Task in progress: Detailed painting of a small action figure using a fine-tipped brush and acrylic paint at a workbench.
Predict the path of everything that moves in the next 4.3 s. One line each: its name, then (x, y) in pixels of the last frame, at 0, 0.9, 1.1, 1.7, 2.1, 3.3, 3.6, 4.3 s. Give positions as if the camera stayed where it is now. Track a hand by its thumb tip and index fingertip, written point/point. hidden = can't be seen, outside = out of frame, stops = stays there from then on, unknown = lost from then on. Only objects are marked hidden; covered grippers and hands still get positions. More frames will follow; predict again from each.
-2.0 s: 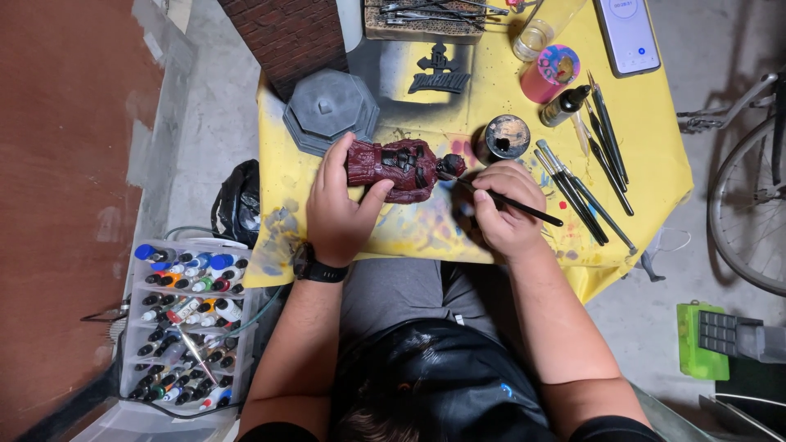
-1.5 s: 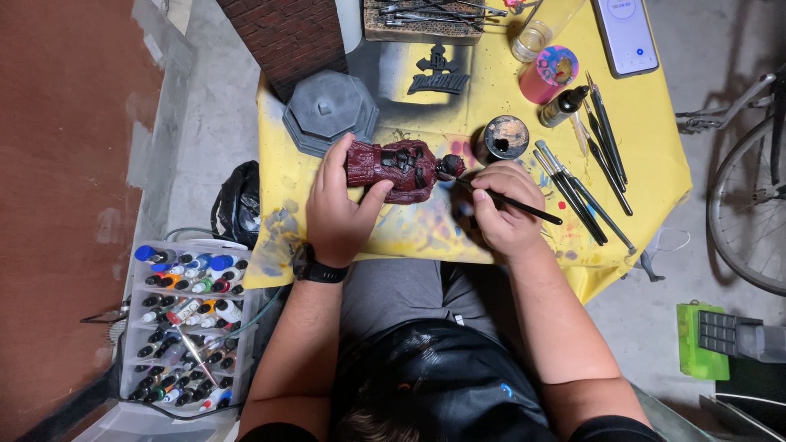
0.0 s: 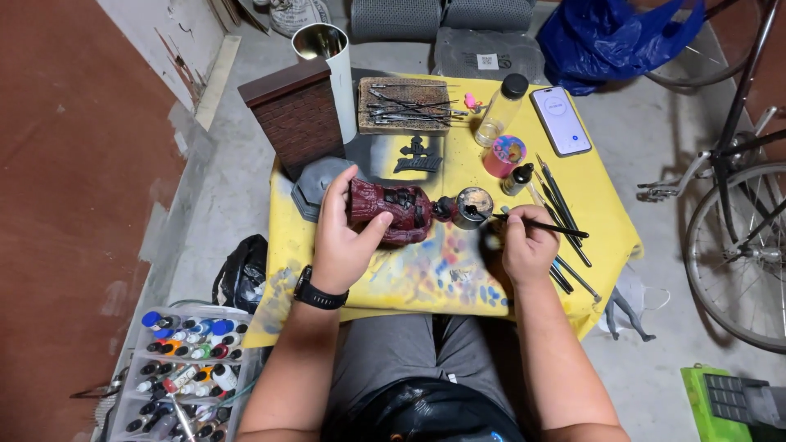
dark red action figure: (397, 210) (419, 146) stops
black fine-tipped paintbrush: (538, 225) (551, 180) (547, 187) (535, 184) (535, 181) (521, 183) stops
left hand: (384, 215)/(352, 166) (404, 141)/(384, 94) (402, 144)/(380, 96) (398, 142)/(373, 97) stops
right hand: (515, 216)/(511, 215) (524, 168)/(521, 168) (513, 173)/(511, 172) (504, 168)/(497, 167) (503, 166)/(499, 167) (490, 164)/(487, 165) stops

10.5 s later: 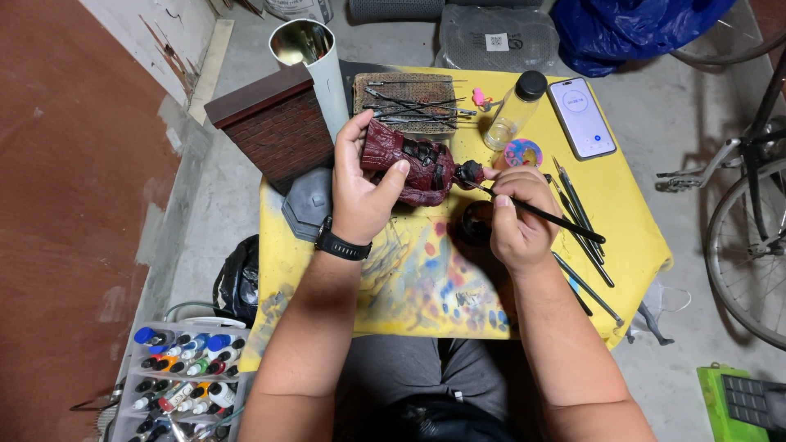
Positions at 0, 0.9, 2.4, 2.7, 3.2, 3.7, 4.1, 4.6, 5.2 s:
dark red action figure: (418, 162) (416, 164) (419, 164) (419, 164) (418, 165) (416, 161) (419, 164) (422, 167) (418, 232)
black fine-tipped paintbrush: (534, 211) (552, 222) (543, 222) (539, 220) (540, 221) (620, 223) (548, 233) (567, 235) (603, 283)
left hand: (403, 165)/(369, 115) (401, 174)/(366, 116) (402, 178)/(367, 120) (402, 177)/(367, 120) (402, 178)/(366, 120) (402, 175)/(363, 120) (405, 180)/(369, 124) (410, 183)/(376, 127) (406, 229)/(371, 181)
right hand: (501, 188)/(496, 191) (516, 200)/(510, 198) (509, 197)/(502, 194) (507, 196)/(502, 193) (508, 197)/(502, 195) (564, 206)/(557, 206) (521, 227)/(515, 229) (541, 226)/(534, 225) (561, 266)/(564, 262)

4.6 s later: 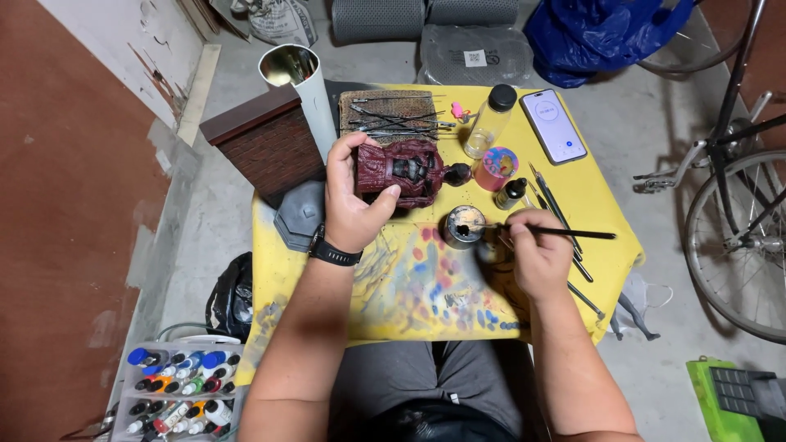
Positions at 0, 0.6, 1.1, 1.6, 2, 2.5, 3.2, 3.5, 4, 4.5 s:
dark red action figure: (407, 172) (406, 233) (407, 255) (406, 261) (412, 269) (420, 302) (425, 311) (424, 311) (423, 313) (424, 318)
black fine-tipped paintbrush: (545, 231) (577, 271) (577, 295) (571, 299) (574, 305) (562, 348) (558, 336) (553, 340) (558, 360) (557, 368)
left hand: (396, 187)/(362, 137) (394, 231)/(359, 187) (389, 246)/(361, 206) (389, 248)/(363, 210) (405, 271)/(370, 222) (433, 343)/(398, 327) (431, 352)/(391, 343) (428, 354)/(389, 347) (428, 358)/(389, 357) (433, 361)/(392, 374)
right hand: (521, 224)/(514, 223) (539, 258)/(542, 254) (540, 284)/(539, 280) (526, 287)/(526, 283) (532, 290)/(529, 285) (518, 321)/(516, 312) (515, 316)/(508, 306) (511, 320)/(506, 311) (515, 337)/(508, 325) (514, 347)/(507, 333)

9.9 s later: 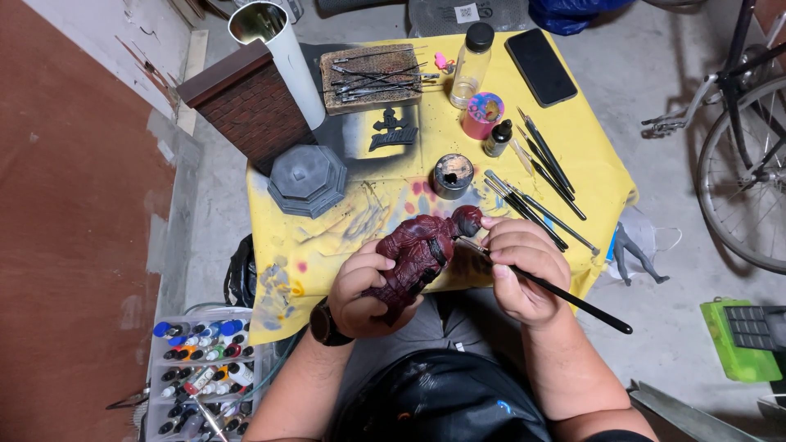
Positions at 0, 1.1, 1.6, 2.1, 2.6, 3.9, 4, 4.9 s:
dark red action figure: (415, 257) (417, 253) (418, 252) (417, 253) (418, 253) (463, 186) (467, 186) (531, 175)
black fine-tipped paintbrush: (543, 284) (536, 287) (536, 285) (535, 286) (534, 287) (509, 228) (517, 225) (569, 223)
left hand: (421, 292)/(384, 306) (421, 292)/(389, 303) (422, 289)/(393, 302) (421, 287)/(392, 303) (422, 287)/(394, 304) (459, 251)/(444, 259) (466, 260)/(452, 258) (412, 229)/(422, 213)
right hand: (496, 265)/(490, 257) (493, 265)/(487, 257) (493, 263)/(489, 253) (492, 262)/(486, 253) (490, 267)/(484, 257) (479, 200)/(487, 178) (486, 197)/(493, 175) (536, 195)/(559, 173)

